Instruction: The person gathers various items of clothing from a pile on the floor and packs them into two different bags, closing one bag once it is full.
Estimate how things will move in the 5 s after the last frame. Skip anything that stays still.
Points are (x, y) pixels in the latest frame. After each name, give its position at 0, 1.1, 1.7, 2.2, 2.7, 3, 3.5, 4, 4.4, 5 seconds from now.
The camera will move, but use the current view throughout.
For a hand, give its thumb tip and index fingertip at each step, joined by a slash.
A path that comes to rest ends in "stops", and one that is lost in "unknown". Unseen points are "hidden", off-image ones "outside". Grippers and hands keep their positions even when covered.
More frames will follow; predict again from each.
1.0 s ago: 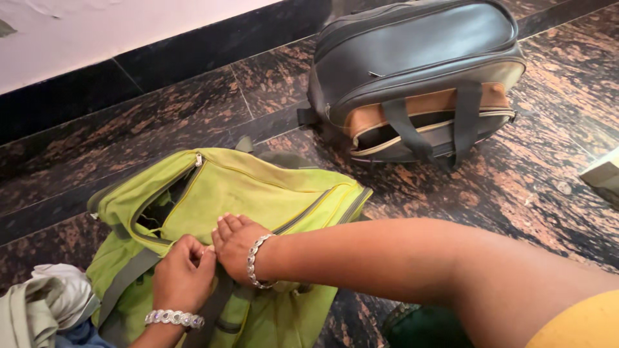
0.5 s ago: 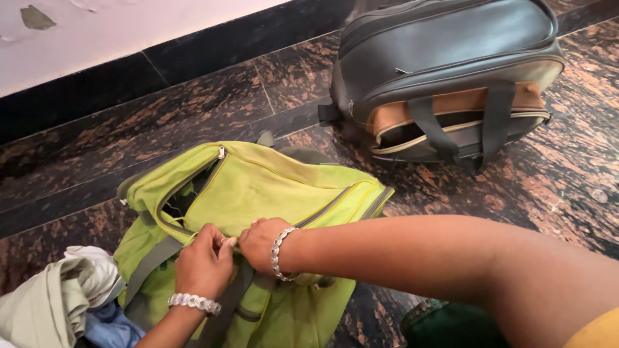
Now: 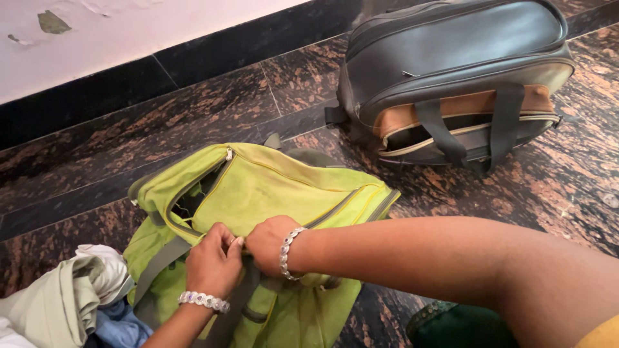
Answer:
left hand: (241, 240)/(229, 246) (233, 234)/(219, 237) (217, 233)/(205, 234) (226, 237)/(216, 239) (217, 237)/(207, 235) (207, 230)/(197, 230) (205, 230)/(197, 231) (215, 230)/(205, 231) stops
right hand: (260, 258)/(266, 253) (263, 250)/(266, 250) (245, 261)/(255, 242) (238, 248)/(249, 249) (236, 247)/(241, 248) (240, 251)/(241, 251) (227, 254)/(225, 225) (231, 245)/(236, 239) (225, 237)/(221, 206) (227, 243)/(221, 208)

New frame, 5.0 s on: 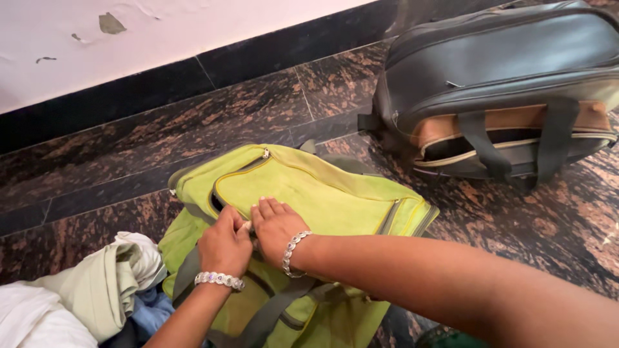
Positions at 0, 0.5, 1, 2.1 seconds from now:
lime green duffel bag: (296, 241) (297, 245) (295, 253) (295, 250)
right hand: (260, 240)/(256, 205) (260, 240)/(256, 209) (256, 251)/(251, 214) (255, 253)/(249, 225)

